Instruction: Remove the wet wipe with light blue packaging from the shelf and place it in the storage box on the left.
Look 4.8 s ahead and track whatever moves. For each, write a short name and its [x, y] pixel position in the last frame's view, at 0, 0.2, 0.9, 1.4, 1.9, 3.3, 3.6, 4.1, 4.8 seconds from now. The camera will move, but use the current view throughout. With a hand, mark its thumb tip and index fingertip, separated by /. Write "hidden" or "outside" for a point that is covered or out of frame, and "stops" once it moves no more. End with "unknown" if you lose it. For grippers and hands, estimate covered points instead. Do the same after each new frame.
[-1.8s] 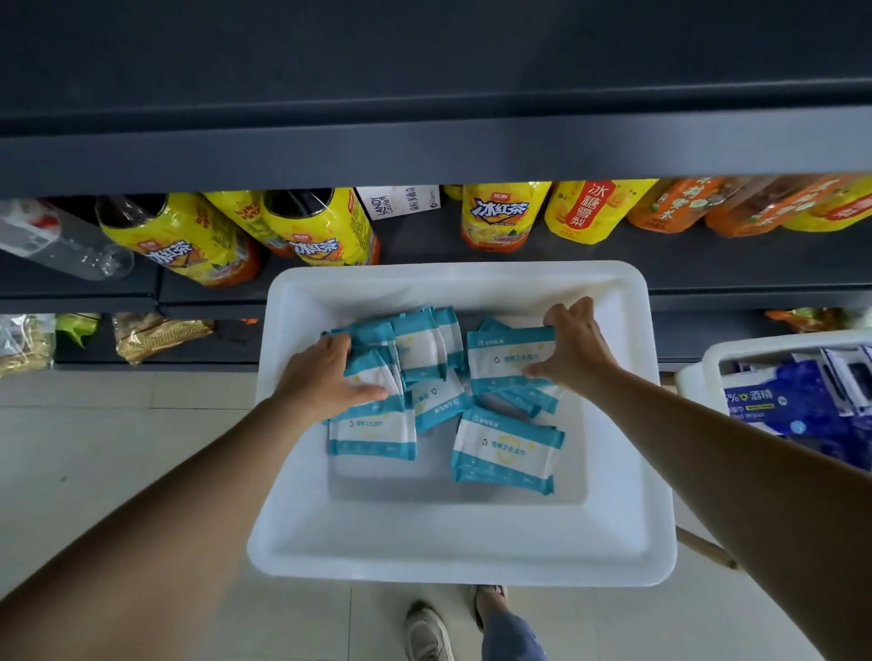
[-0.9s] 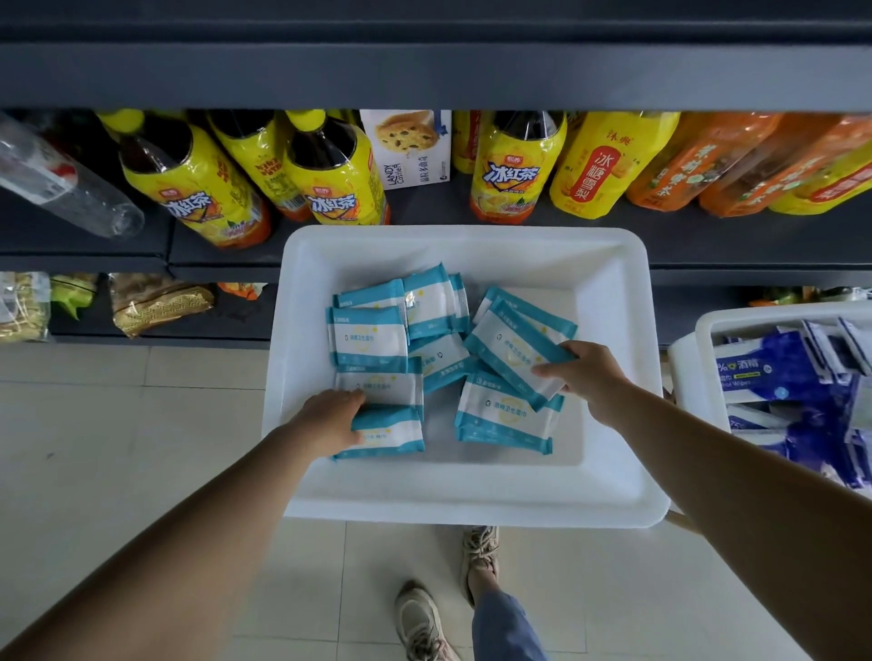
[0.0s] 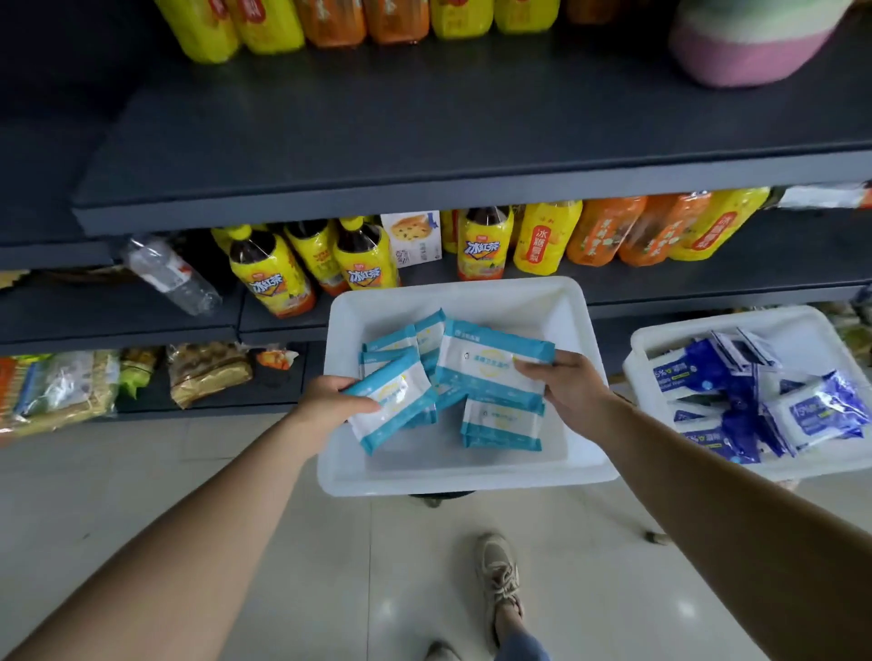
light blue wet wipe pack: [391, 398] [374, 345] hidden outside outside outside outside hidden hidden
light blue wet wipe pack: [493, 364] [503, 322] outside outside outside outside outside outside outside
left hand: [382, 411]/[379, 398] [371, 365]/[360, 346] outside outside outside outside outside outside [381, 312]/[378, 269]
right hand: [513, 367]/[509, 360] [525, 325]/[522, 319] unknown

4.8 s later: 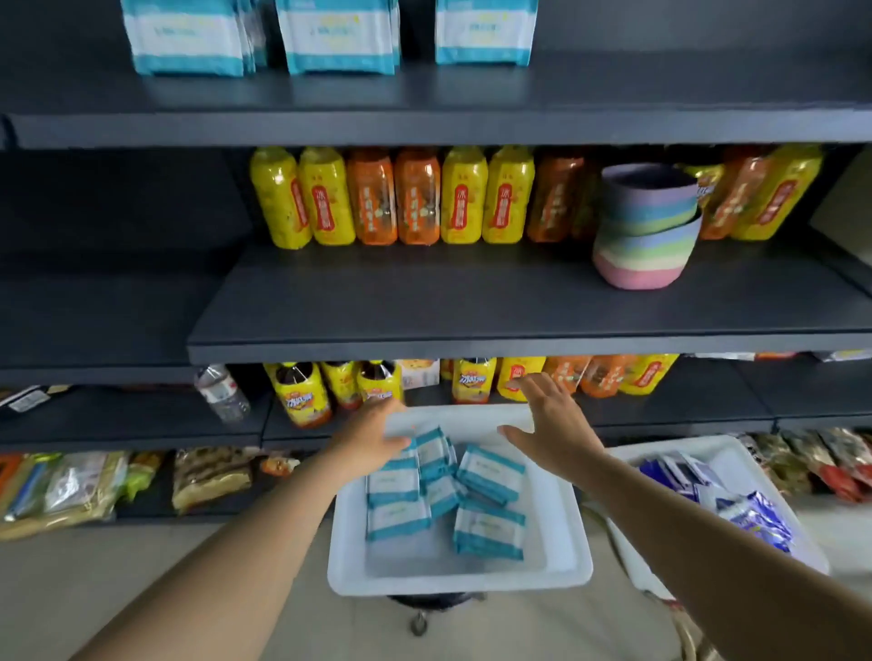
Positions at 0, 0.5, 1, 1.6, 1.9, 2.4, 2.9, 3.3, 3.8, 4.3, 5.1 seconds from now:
light blue wet wipe pack: [394, 481] [394, 481] [397, 486] [404, 496] [412, 505] [412, 473] [387, 306] [444, 31] [476, 33] [484, 24] outside
light blue wet wipe pack: [489, 529] [489, 529] [486, 530] [489, 523] [494, 515] [499, 489] [516, 311] [590, 46] [580, 26] [567, 35] [486, 31]
left hand: [407, 432]/[405, 402] [394, 485]/[386, 453] [396, 493]/[388, 465] [408, 495]/[394, 481] [420, 508]/[415, 500] [404, 483]/[400, 472] [363, 327]/[362, 295] [417, 34]/[406, 11] [456, 31]/[460, 8] [459, 19]/outside [482, 36]/outside
right hand: [498, 418]/[507, 374] [497, 524]/[501, 489] [497, 543]/[503, 512] [500, 532]/[502, 522] [503, 521]/[506, 513] [511, 491]/[509, 480] [543, 307]/[542, 301] [626, 39]/[624, 29] [603, 25]/[597, 17] [593, 33]/[585, 23] [516, 28]/[524, 13]

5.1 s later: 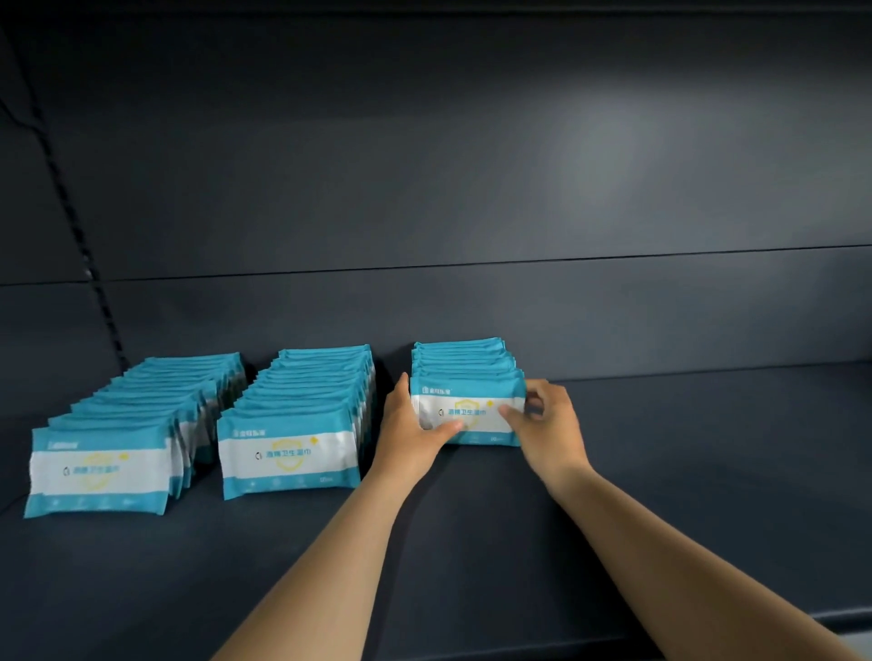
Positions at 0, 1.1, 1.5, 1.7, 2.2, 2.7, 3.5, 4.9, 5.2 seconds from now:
light blue wet wipe pack: outside outside outside outside outside outside outside outside [499, 641]
light blue wet wipe pack: outside outside outside outside outside outside outside outside [751, 597]
left hand: [463, 421]/[411, 368] [448, 466]/[419, 420] outside outside outside outside outside outside [446, 645]/[431, 586]
right hand: [500, 407]/[507, 392] [547, 463]/[571, 419] outside outside outside outside outside outside [839, 658]/[811, 612]

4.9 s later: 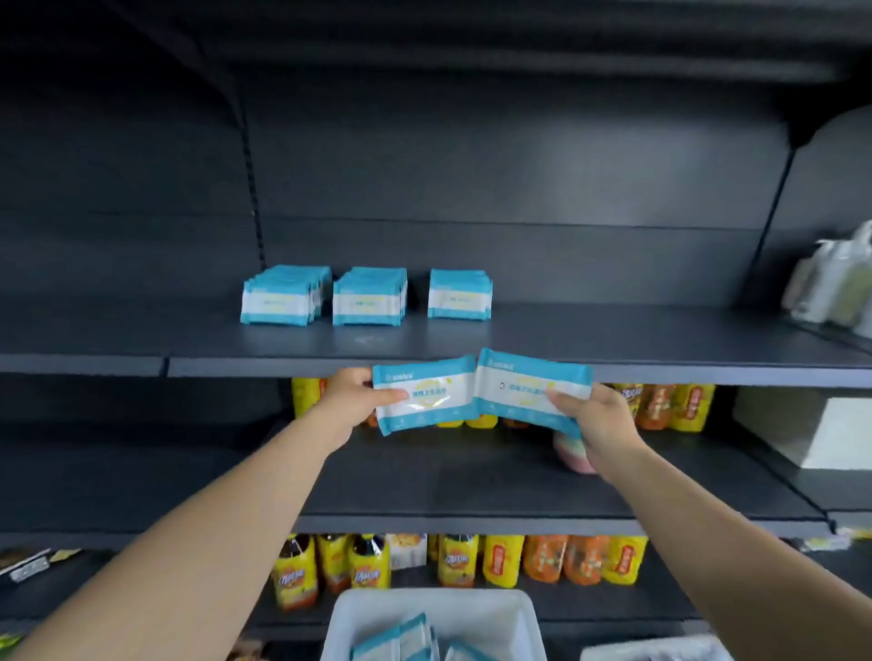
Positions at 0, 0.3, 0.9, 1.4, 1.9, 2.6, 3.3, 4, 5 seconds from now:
light blue wet wipe pack: [425, 394] [457, 324] [463, 297] [460, 300] [441, 295] hidden hidden hidden hidden
light blue wet wipe pack: [533, 391] [548, 323] [524, 309] [523, 310] [478, 306] [462, 305] stops
left hand: [405, 397]/[401, 383] [439, 321]/[435, 310] [447, 299]/[449, 291] [445, 298]/[434, 294] [451, 308]/[422, 280] [449, 315]/[433, 298] [432, 339]/[422, 307] [373, 640]/[363, 607] outside/[368, 644]
right hand: [536, 385]/[549, 387] [559, 324]/[559, 319] [534, 305]/[528, 302] [531, 306]/[527, 301] [490, 306]/[488, 296] [474, 316]/[483, 296] [489, 355]/[501, 323] [486, 631]/[489, 588] outside

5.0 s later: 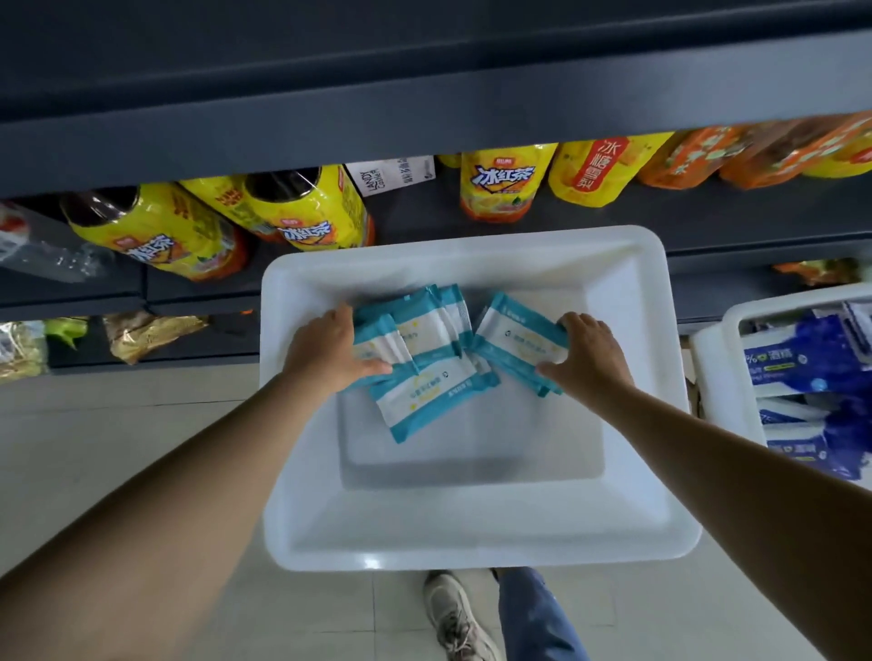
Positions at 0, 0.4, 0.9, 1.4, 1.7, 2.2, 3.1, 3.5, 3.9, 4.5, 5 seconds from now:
light blue wet wipe pack: [377, 350] [381, 394] [368, 408] hidden hidden hidden hidden hidden hidden hidden hidden
light blue wet wipe pack: [522, 339] [529, 347] [556, 383] hidden hidden hidden hidden hidden hidden hidden hidden
left hand: [390, 366]/[352, 321] [385, 396]/[369, 379] [377, 416]/[371, 393] unknown
right hand: [546, 366]/[552, 335] [545, 369]/[548, 364] [570, 392]/[580, 363] unknown

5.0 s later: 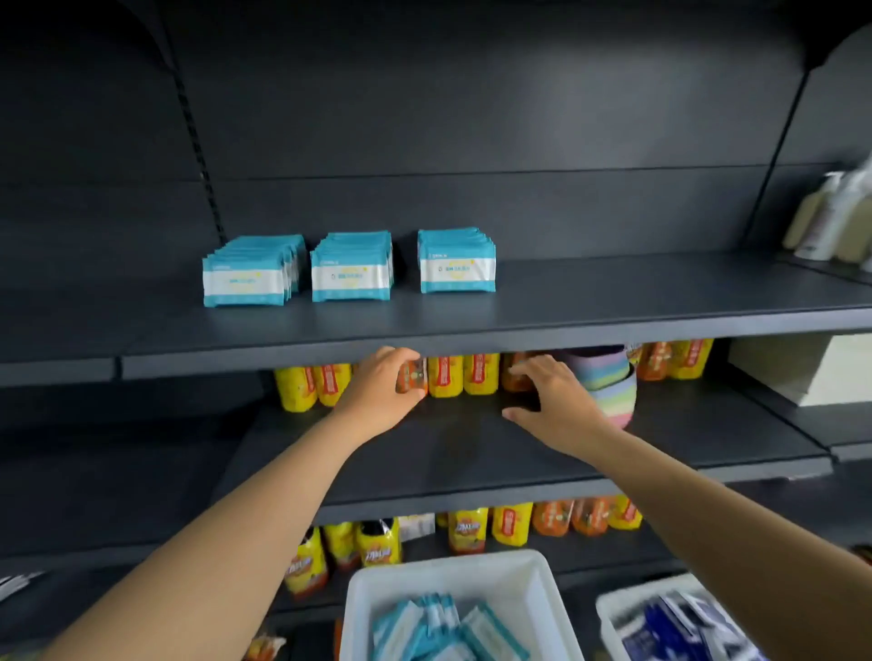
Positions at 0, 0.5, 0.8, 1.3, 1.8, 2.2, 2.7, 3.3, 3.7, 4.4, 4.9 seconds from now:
light blue wet wipe pack: [399, 631] [399, 631] [399, 631] [402, 648] [399, 659] [365, 630] [252, 487] [227, 290] [243, 287] stops
light blue wet wipe pack: [493, 635] [493, 635] [493, 635] [490, 644] [488, 634] [456, 606] [373, 469] [338, 278] [344, 282] stops
left hand: [422, 386]/[418, 352] [411, 616]/[403, 583] [401, 657]/[385, 631] outside/[390, 642] outside/[392, 656] [358, 640]/[353, 629] [242, 497]/[234, 481] [220, 290]/[218, 266] [235, 286]/[232, 267] [236, 285]/[218, 256] [260, 289]/[257, 245]
right hand: [502, 409]/[509, 366] [514, 609]/[513, 563] [511, 652]/[510, 617] outside/[509, 648] [497, 647]/[502, 644] [463, 608]/[470, 596] [382, 465]/[393, 453] [349, 274]/[358, 265] [354, 277]/[358, 268] [362, 275]/[377, 251] [336, 288]/[345, 243]

